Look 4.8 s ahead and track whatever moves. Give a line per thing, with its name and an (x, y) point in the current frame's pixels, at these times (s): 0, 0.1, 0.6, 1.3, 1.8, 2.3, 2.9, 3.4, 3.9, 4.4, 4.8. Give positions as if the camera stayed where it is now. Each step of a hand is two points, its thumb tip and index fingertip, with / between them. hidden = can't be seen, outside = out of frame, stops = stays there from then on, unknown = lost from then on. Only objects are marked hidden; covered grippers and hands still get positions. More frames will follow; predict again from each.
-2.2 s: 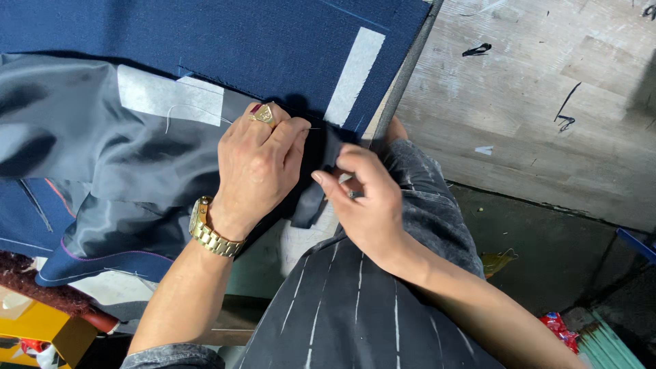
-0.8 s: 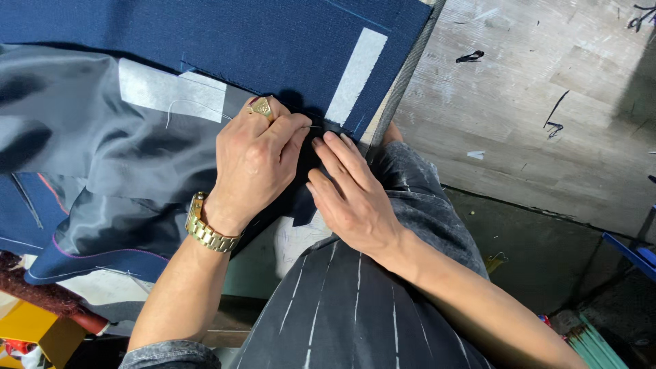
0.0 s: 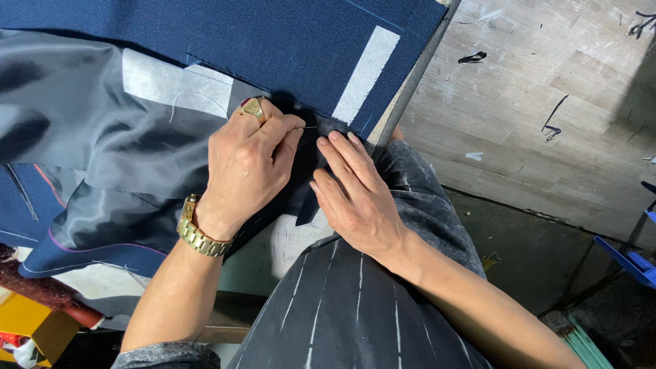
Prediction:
sewing needle with white thread: (310, 127) (309, 128) (317, 146) (315, 141) (318, 127) (321, 127) stops
left hand: (294, 121)/(299, 120) (294, 123)/(299, 123) (301, 141)/(305, 143) (300, 132)/(302, 134) (303, 118)/(309, 119) (306, 120)/(311, 117) (307, 120)/(312, 117) (309, 122)/(313, 125) (309, 124)/(313, 124) (309, 120)/(313, 120) (302, 120)/(317, 122)
right hand: (310, 180)/(314, 169) (310, 181)/(314, 170) (317, 178)/(322, 167) (315, 179)/(319, 169) (314, 179)/(318, 169) (314, 177)/(320, 168) (314, 176)/(320, 168) (368, 161)/(372, 150) (368, 163)/(390, 137) (321, 170)/(319, 173) (321, 169)/(315, 170)

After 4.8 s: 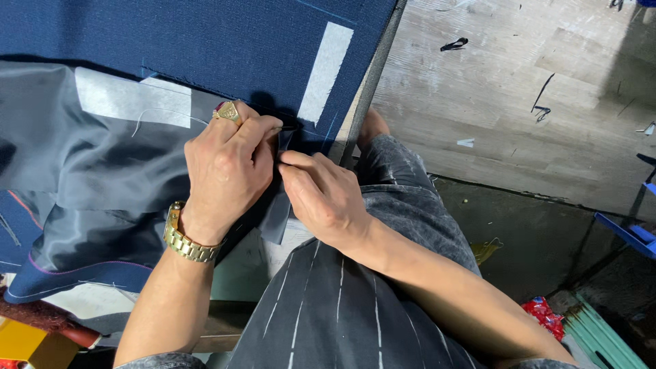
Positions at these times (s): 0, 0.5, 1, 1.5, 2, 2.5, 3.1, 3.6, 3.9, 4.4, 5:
navy jacket with grey lining: (138, 128) (133, 129) (129, 131) (124, 133) (122, 131) (121, 133) (125, 132) stops
sewing needle with white thread: (287, 130) (285, 128) (281, 131) (277, 134) (274, 135) (275, 135) (280, 133) (279, 135) stops
left hand: (264, 123)/(278, 123) (272, 122)/(273, 123) (270, 127)/(272, 127) (262, 129)/(265, 133) (259, 130)/(262, 133) (261, 132)/(264, 135) (266, 130)/(269, 132) (265, 130)/(270, 134) (264, 130)/(267, 141) stops
right hand: (286, 170)/(279, 172) (304, 168)/(297, 172) (315, 153)/(303, 157) (311, 130)/(285, 112) (303, 134)/(286, 121) (291, 130)/(283, 115) (295, 139)/(282, 110) (301, 134)/(281, 114) (298, 137)/(285, 118) (292, 141)/(283, 117) (290, 142)/(283, 121)

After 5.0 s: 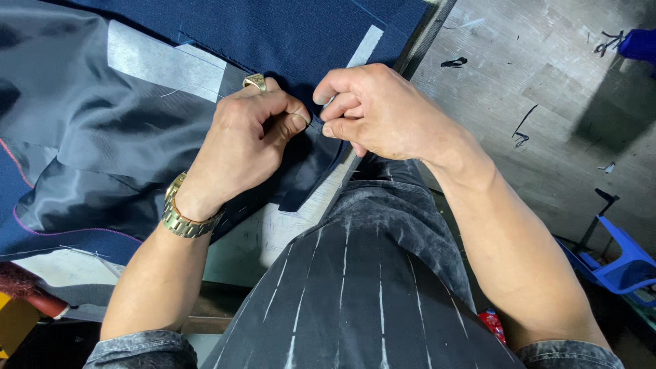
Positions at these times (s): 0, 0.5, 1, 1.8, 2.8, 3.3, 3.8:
navy jacket with grey lining: (164, 93) (164, 93) (159, 92) (151, 98) (161, 94) (161, 95) (145, 101)
sewing needle with white thread: (311, 124) (309, 123) (307, 126) hidden (132, 200) (281, 142) (291, 145)
left hand: (303, 113)/(302, 128) (304, 111)/(302, 126) (290, 114)/(296, 120) (317, 165)/(318, 173) (111, 214)/(121, 209) (270, 151)/(270, 148) (273, 138)/(280, 148)
right hand: (323, 130)/(317, 109) (323, 130)/(317, 109) (322, 133)/(318, 117) (330, 133)/(327, 110) (330, 136)/(330, 114) (330, 134)/(330, 119) (329, 139)/(327, 125)

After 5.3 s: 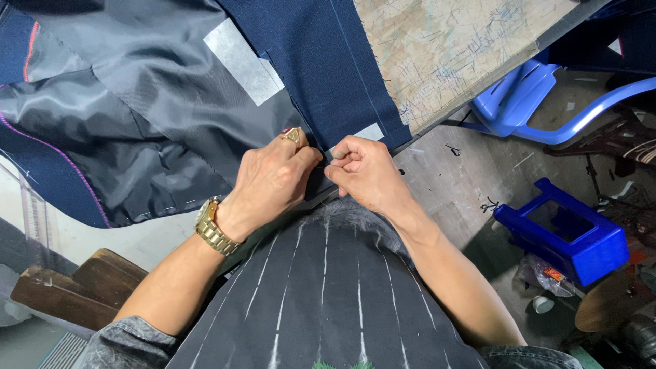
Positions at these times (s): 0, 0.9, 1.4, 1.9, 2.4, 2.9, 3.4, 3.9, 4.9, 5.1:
sewing needle with white thread: (322, 160) (313, 159) (240, 117) (311, 159) (315, 158) (317, 157) (322, 160) (319, 160) (304, 156) (311, 162)
left hand: (313, 155)/(310, 166) (310, 156)/(308, 154) (226, 107)/(230, 105) (305, 149)/(304, 155) (310, 152)/(307, 158) (311, 149)/(306, 156) (317, 154)/(312, 162) (316, 154)/(303, 165) (307, 144)/(291, 154) (311, 156)/(304, 160)
right hand: (330, 173)/(331, 162) (333, 173)/(334, 160) (333, 171)/(333, 160) (332, 170)/(333, 162) (332, 172)/(333, 162) (332, 171)/(334, 161) (332, 170)/(333, 162) (330, 168)/(324, 166) stops

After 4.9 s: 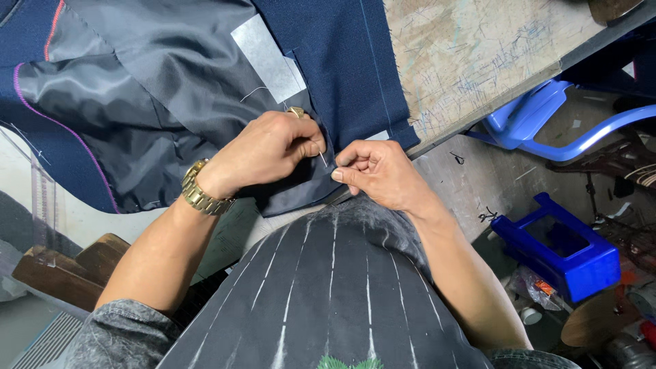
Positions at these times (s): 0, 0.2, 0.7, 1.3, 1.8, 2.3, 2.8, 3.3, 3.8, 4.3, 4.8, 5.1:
sewing needle with white thread: (323, 159) (329, 165) (342, 185) (201, 141) (172, 132) (324, 171) (333, 170) (336, 169) (334, 169) (326, 174) (326, 176) (340, 187)
left hand: (327, 148)/(310, 156) (330, 159)/(322, 163) (337, 186)/(338, 194) (213, 137)/(216, 135) (180, 124)/(184, 122) (311, 165)/(310, 170) (326, 165)/(322, 168) (329, 164)/(324, 170) (330, 164)/(321, 171) (333, 166)/(309, 175) (326, 168)/(314, 170) (327, 189)/(333, 190)
right hand: (338, 175)/(334, 166) (336, 173)/(337, 167) (339, 175)/(344, 168) (344, 181)/(348, 175) (343, 183)/(345, 176) (342, 181)/(345, 178) (342, 179)/(346, 177) (343, 179)/(347, 177) (343, 178)/(341, 180) (336, 180)/(331, 177) (339, 182)/(345, 177) (337, 180)/(348, 173)

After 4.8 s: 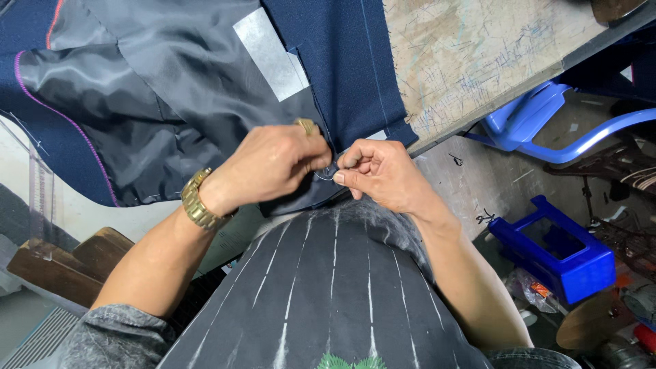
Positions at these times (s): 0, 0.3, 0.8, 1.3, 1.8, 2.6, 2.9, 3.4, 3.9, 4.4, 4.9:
navy jacket with grey lining: (250, 70) (251, 68) (248, 72) (249, 73) (251, 72) (248, 75) (251, 74) (291, 85) (288, 80) (295, 82) (301, 81)
sewing needle with white thread: (329, 170) (343, 181) (260, 160) (197, 132) (294, 162) (326, 180) (322, 185) (349, 173) (349, 174) (353, 173) (362, 161)
left hand: (329, 163)/(317, 164) (330, 183)/(336, 184) (272, 152)/(269, 157) (214, 131)/(215, 128) (291, 145)/(297, 121) (323, 190)/(324, 183) (324, 196)/(325, 189) (344, 177)/(343, 170) (349, 187)/(346, 180) (353, 186)/(350, 181) (357, 163)/(363, 157)
right hand: (341, 177)/(347, 173) (339, 175)/(350, 169) (343, 181)/(351, 173) (342, 181)/(348, 173) (345, 187)/(348, 167) (337, 175)/(336, 162) (402, 155)/(419, 148) (426, 164)/(435, 158) (360, 197)/(357, 194) stops

